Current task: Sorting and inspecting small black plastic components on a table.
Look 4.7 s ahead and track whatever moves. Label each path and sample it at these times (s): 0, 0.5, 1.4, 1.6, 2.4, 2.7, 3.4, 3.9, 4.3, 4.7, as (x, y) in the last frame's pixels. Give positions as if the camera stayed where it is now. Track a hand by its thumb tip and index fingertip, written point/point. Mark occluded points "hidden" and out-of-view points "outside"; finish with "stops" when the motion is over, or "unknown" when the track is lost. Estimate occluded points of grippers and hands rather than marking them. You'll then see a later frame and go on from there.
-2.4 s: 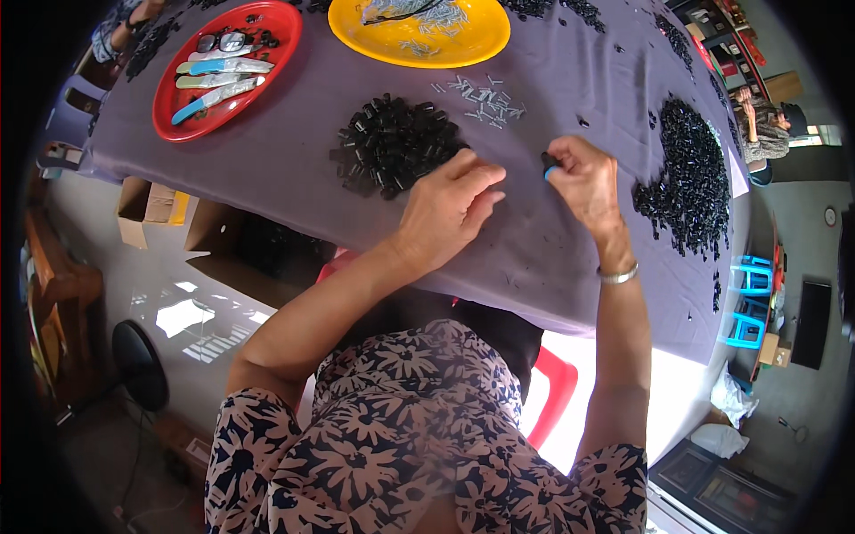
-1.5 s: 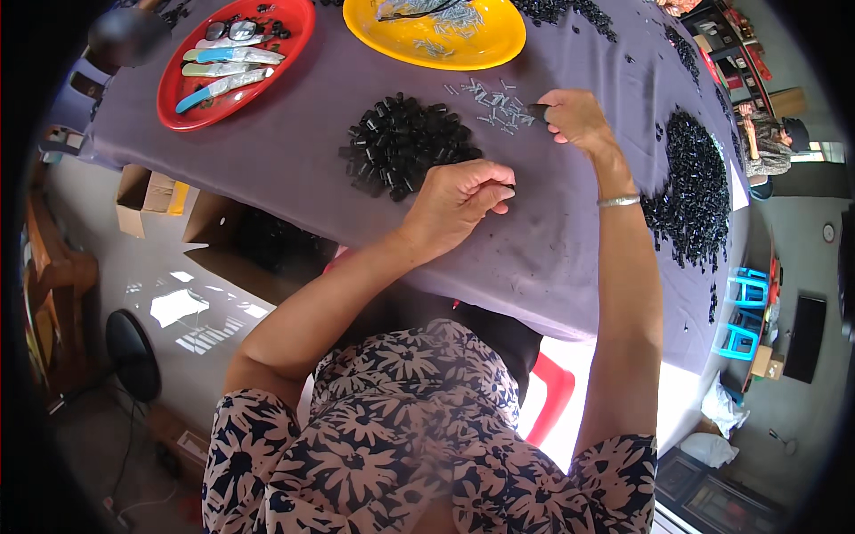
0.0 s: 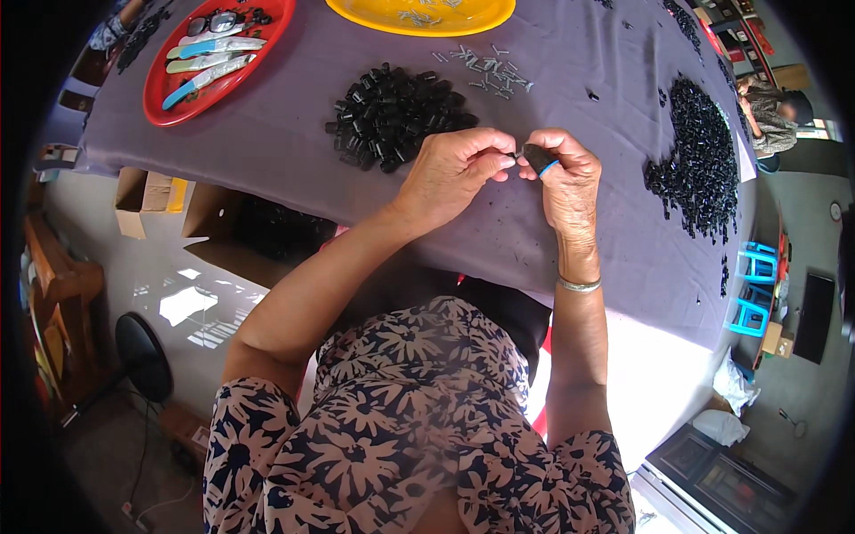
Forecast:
black plastic cap: hidden hidden hidden (638, 181) (536, 154) (533, 156) (532, 155) (532, 159) stops
right hand: (529, 151)/(524, 142) (523, 157)/(521, 144) (650, 193)/(652, 179) (643, 188)/(643, 175) (549, 166)/(540, 144) (552, 166)/(541, 150) (547, 161)/(538, 147) (537, 170)/(535, 152) (536, 174)/(529, 163) (544, 167)/(535, 164)

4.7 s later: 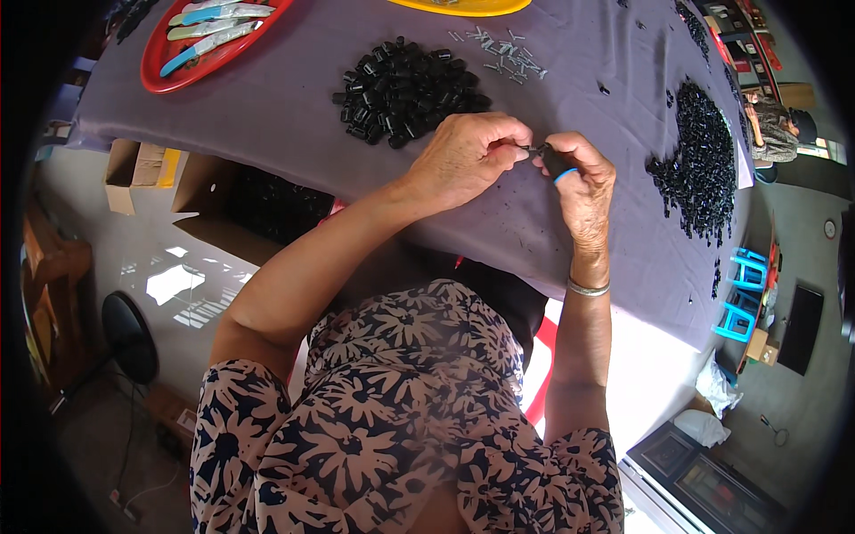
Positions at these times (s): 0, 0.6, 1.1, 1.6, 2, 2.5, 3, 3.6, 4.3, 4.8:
small black plastic insert: (525, 148) (524, 145) (525, 146) (522, 147) (524, 155) (526, 170) hidden hidden hidden hidden
black plastic cap: (542, 150) (535, 142) (537, 147) (531, 148) (533, 159) (534, 172) (523, 177) (519, 174) hidden hidden
left hand: (516, 150)/(524, 142) (518, 151)/(524, 136) (519, 150)/(530, 136) (509, 149)/(523, 139) (512, 161)/(529, 117) (519, 176)/(541, 122) (512, 176)/(555, 136) (513, 174)/(545, 125) (505, 186)/(537, 129) (440, 85)/(449, 71)
right hand: (552, 154)/(543, 151) (549, 161)/(538, 151) (540, 153)/(542, 133) (547, 148)/(543, 139) (551, 163)/(539, 151) (560, 180)/(537, 162) (532, 166)/(527, 165) (525, 166)/(519, 161) (512, 179)/(510, 177) (633, 177)/(601, 208)

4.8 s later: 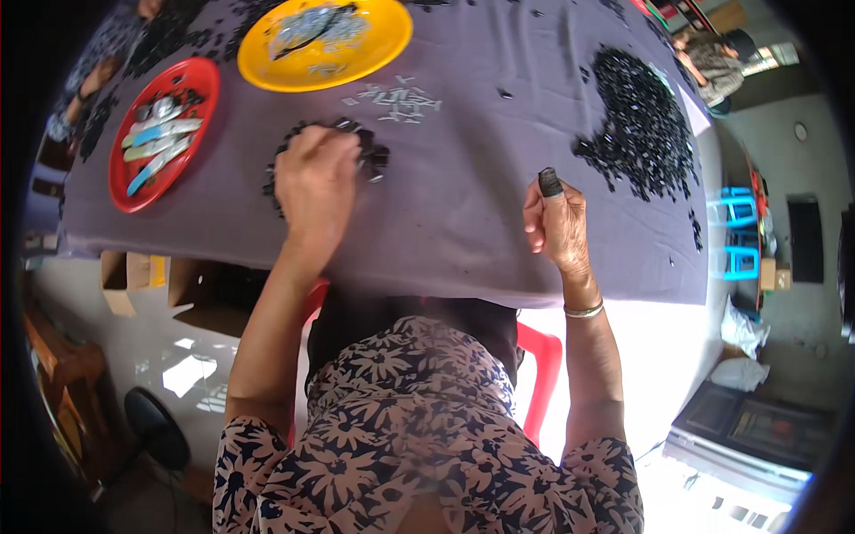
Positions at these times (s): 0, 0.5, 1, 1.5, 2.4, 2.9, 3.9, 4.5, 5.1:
single black plastic piece: (505, 93) (505, 93) (508, 96) (511, 114) (516, 150) (516, 150) (516, 150) (516, 150) hidden
handful of black plastic caps: hidden hidden hidden hidden outside outside (514, 92) (514, 92) (501, 113)
left hand: (347, 151)/(349, 138) (414, 194)/(424, 182) (418, 202)/(433, 191) (424, 211)/(436, 201) (411, 261)/(430, 236) (416, 278)/(433, 248) (414, 242)/(427, 224) (409, 258)/(425, 238) (417, 212)/(423, 202)
right hand: (551, 169)/(532, 209) (574, 181)/(567, 197) (520, 100)/(507, 90) (526, 156)/(521, 152) (513, 11)/outside outside (533, 75)/(521, 54) (515, 16)/(504, 2) (509, 122)/(490, 95)

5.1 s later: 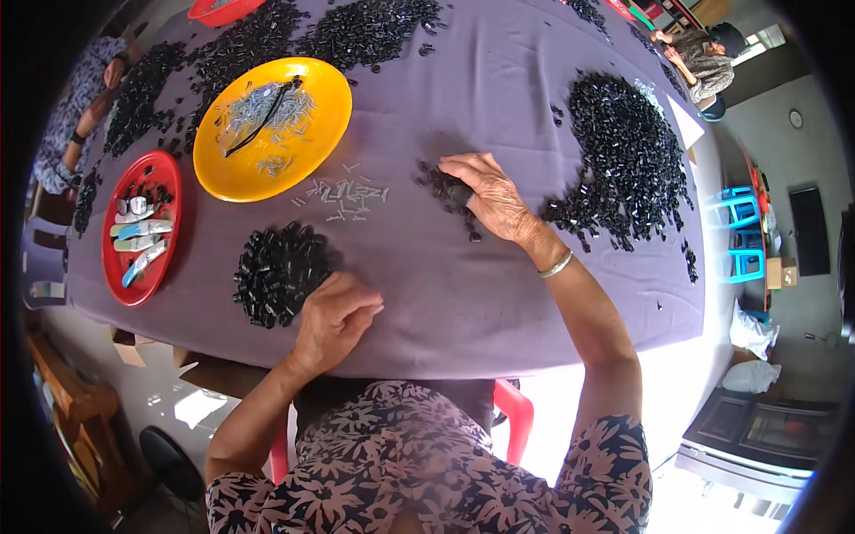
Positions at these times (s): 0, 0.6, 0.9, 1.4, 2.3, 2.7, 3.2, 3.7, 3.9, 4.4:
handful of black plastic caps: (452, 191) (465, 209) (465, 209) (447, 210) (474, 234) (463, 229) (461, 224) stops
right hand: (469, 189)/(445, 164) (558, 112)/(551, 95) (521, 135)/(510, 116) (473, 219)/(453, 187) (558, 267)/(540, 238) (507, 257)/(488, 215) (461, 248)/(453, 204) (445, 261)/(443, 218) (463, 268)/(471, 224) (515, 344)/(526, 315)

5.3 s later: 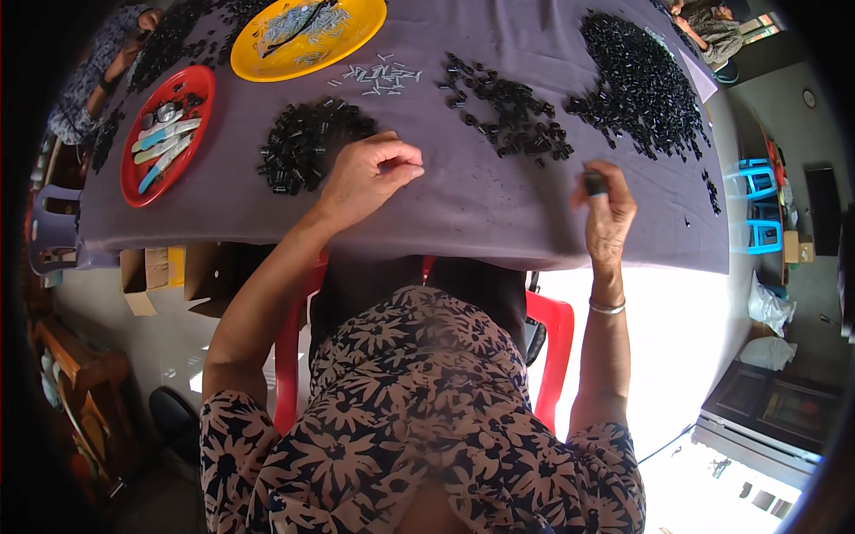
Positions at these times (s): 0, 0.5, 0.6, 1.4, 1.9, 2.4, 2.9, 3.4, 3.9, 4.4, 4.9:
small black plastic insert: hidden hidden hidden hidden (421, 151) (436, 160) (435, 159) (425, 147) stops
small metal spring: hidden hidden hidden hidden hidden hidden (434, 116) (437, 131) (434, 146) stops
left hand: (415, 166)/(414, 160) (451, 196)/(453, 186) (448, 199)/(451, 191) (442, 181)/(439, 160) (419, 158)/(421, 143) (434, 168)/(437, 155) (431, 164)/(433, 152) (423, 156)/(425, 143) (424, 160)/(428, 147) stops
right hand: (584, 181)/(580, 160) (538, 163)/(531, 156) (544, 165)/(526, 141) (467, 175)/(441, 156) (446, 143)/(418, 131) (432, 87)/(413, 81) (457, 109)/(445, 108) (450, 132)/(443, 123) (458, 151)/(435, 137) (457, 146)/(426, 138) (465, 146)/(441, 122)

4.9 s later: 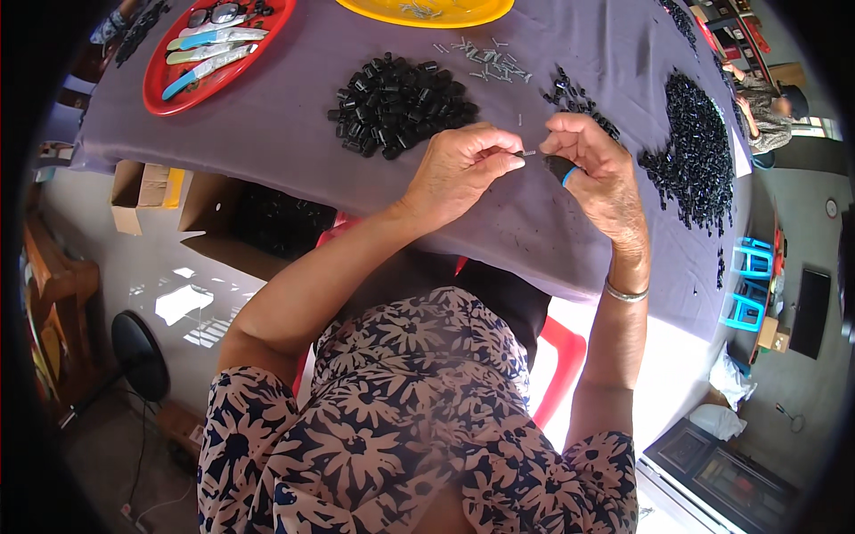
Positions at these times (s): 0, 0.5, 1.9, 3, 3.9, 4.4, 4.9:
black plastic cap: hidden hidden hidden (531, 158) (513, 181) (515, 194) hidden
left hand: (515, 165)/(516, 156) (510, 164)/(510, 154) (515, 168)/(519, 155) (516, 166)/(518, 154) (509, 186)/(528, 151) (507, 187)/(527, 145) (498, 168)/(518, 154)
right hand: (555, 167)/(543, 135) (531, 159)/(526, 148) (588, 192)/(584, 177) (559, 170)/(541, 144) (535, 191)/(518, 175) (533, 188)/(526, 184) (599, 155)/(588, 145)

